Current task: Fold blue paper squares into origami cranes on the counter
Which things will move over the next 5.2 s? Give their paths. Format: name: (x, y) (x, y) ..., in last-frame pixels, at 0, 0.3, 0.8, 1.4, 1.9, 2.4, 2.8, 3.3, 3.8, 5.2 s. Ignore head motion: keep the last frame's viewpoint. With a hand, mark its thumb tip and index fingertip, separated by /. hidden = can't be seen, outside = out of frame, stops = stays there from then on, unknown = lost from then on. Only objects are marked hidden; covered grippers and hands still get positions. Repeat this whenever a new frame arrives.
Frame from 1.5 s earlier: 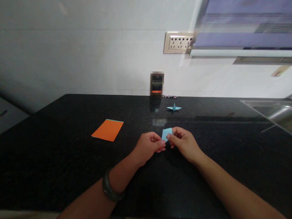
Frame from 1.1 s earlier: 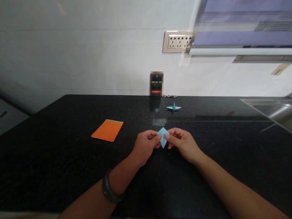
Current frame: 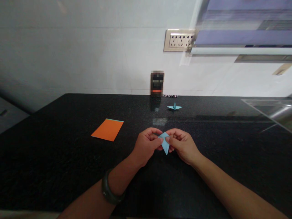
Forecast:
partly folded light blue paper: (165, 142) (166, 143) (166, 143) (164, 141) (162, 143) (162, 140) (160, 135) (165, 136) (164, 140) (164, 140)
left hand: (165, 139)/(162, 136) (167, 140)/(161, 134) (165, 138)/(161, 136) (164, 136)/(163, 138) (162, 135)/(164, 141) (163, 136)/(162, 135) (164, 137)/(160, 129) (166, 136)/(165, 135) (166, 139)/(163, 135) (161, 132)/(164, 137)

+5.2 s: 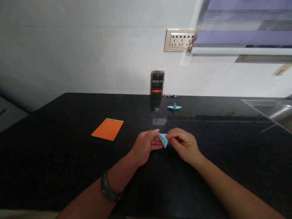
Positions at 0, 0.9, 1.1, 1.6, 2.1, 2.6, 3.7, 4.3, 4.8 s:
partly folded light blue paper: (164, 139) (163, 141) (162, 141) (163, 143) (161, 142) (164, 136) (161, 135) (162, 132) (162, 130)
left hand: (161, 131)/(164, 136) (163, 133)/(163, 140) (163, 135)/(163, 140) (163, 136)/(163, 142) (162, 133)/(161, 141) (164, 138)/(163, 137) (162, 134)/(165, 134) (161, 133)/(162, 128) (162, 132)/(165, 132)
right hand: (170, 137)/(165, 139) (165, 137)/(164, 138) (165, 137)/(164, 138) (164, 137)/(165, 141) (163, 136)/(164, 141) (166, 134)/(165, 133) (163, 139)/(163, 135) (166, 133)/(168, 136) (169, 133)/(168, 122)

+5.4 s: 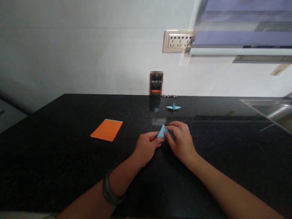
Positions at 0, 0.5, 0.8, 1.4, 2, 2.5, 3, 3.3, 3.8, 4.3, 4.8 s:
partly folded light blue paper: (162, 132) (160, 131) (159, 130) (161, 133) (163, 132) (164, 132) (166, 132) (165, 132) (166, 134) (165, 135) (167, 138)
left hand: (164, 138)/(166, 133) (161, 136)/(163, 134) (160, 135)/(162, 133) (165, 140)/(165, 134) (164, 139)/(167, 133) (164, 140)/(168, 132) (162, 137)/(163, 132) (159, 130)/(166, 135) (162, 133)/(166, 135) (162, 135)/(166, 136) (165, 136)/(167, 137)
right hand: (168, 133)/(165, 128) (167, 132)/(164, 127) (167, 133)/(162, 127) (167, 133)/(167, 133) (170, 132)/(162, 138) (165, 139)/(162, 139) (167, 137)/(162, 141) (167, 136)/(164, 143) (171, 131)/(163, 142) (166, 138)/(164, 139) (167, 138)/(167, 139)

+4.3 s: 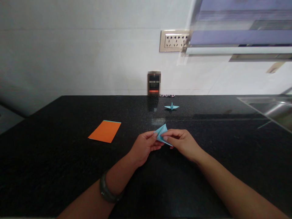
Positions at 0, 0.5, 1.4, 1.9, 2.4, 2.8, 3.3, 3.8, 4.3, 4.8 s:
partly folded light blue paper: (162, 134) (165, 138) (165, 143) (165, 140) (164, 141) (163, 142) (163, 146) (164, 145) (158, 142) (158, 140)
left hand: (159, 134)/(163, 135) (162, 135)/(165, 136) (163, 136)/(168, 139) (161, 134)/(166, 136) (163, 137)/(167, 138) (165, 139)/(164, 142) (165, 144)/(165, 144) (163, 140)/(163, 137) (162, 143)/(163, 133) (154, 142)/(161, 133)
right hand: (164, 137)/(161, 139) (164, 137)/(165, 138) (163, 138)/(165, 142) (163, 136)/(164, 140) (164, 134)/(162, 137) (164, 135)/(161, 134) (165, 143)/(158, 142) (164, 141)/(160, 140) (162, 140)/(157, 138) (164, 138)/(160, 136)

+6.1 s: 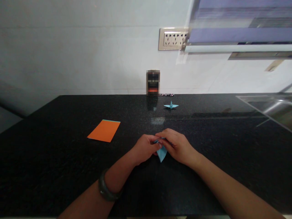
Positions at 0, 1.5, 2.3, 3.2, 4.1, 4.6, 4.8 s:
partly folded light blue paper: (162, 151) (159, 142) (154, 136) (158, 138) (160, 139) (161, 143) (161, 143)
left hand: (165, 145)/(166, 147) (161, 135)/(163, 140) (154, 130)/(156, 136) (162, 136)/(164, 134) (162, 135)/(164, 138) (162, 137)/(163, 143) (161, 137)/(163, 144)
right hand: (162, 140)/(155, 137) (160, 139)/(162, 141) (162, 140)/(159, 136) (162, 134)/(158, 133) (162, 133)/(159, 136) stops

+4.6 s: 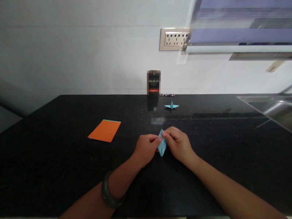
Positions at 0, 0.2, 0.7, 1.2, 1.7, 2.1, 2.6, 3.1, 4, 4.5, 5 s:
partly folded light blue paper: (162, 144) (162, 144) (162, 144) (162, 145) (159, 140) (158, 139) (159, 135) (161, 136) (157, 133) (161, 137) (161, 139)
left hand: (163, 138)/(165, 143) (163, 138)/(164, 144) (163, 139)/(164, 147) (164, 140)/(164, 146) (161, 138)/(155, 126) (162, 137)/(161, 139) (163, 140)/(161, 134) (162, 137)/(162, 140) (157, 130)/(162, 135) (167, 142)/(168, 140) (162, 142)/(165, 143)
right hand: (164, 133)/(161, 138) (163, 133)/(161, 138) (161, 135)/(162, 137) (162, 134)/(162, 139) (161, 136)/(163, 137) (162, 136)/(163, 135) (162, 135)/(160, 137) (163, 132)/(162, 133) (165, 140)/(158, 139) (164, 134)/(164, 129) (165, 135)/(164, 128)

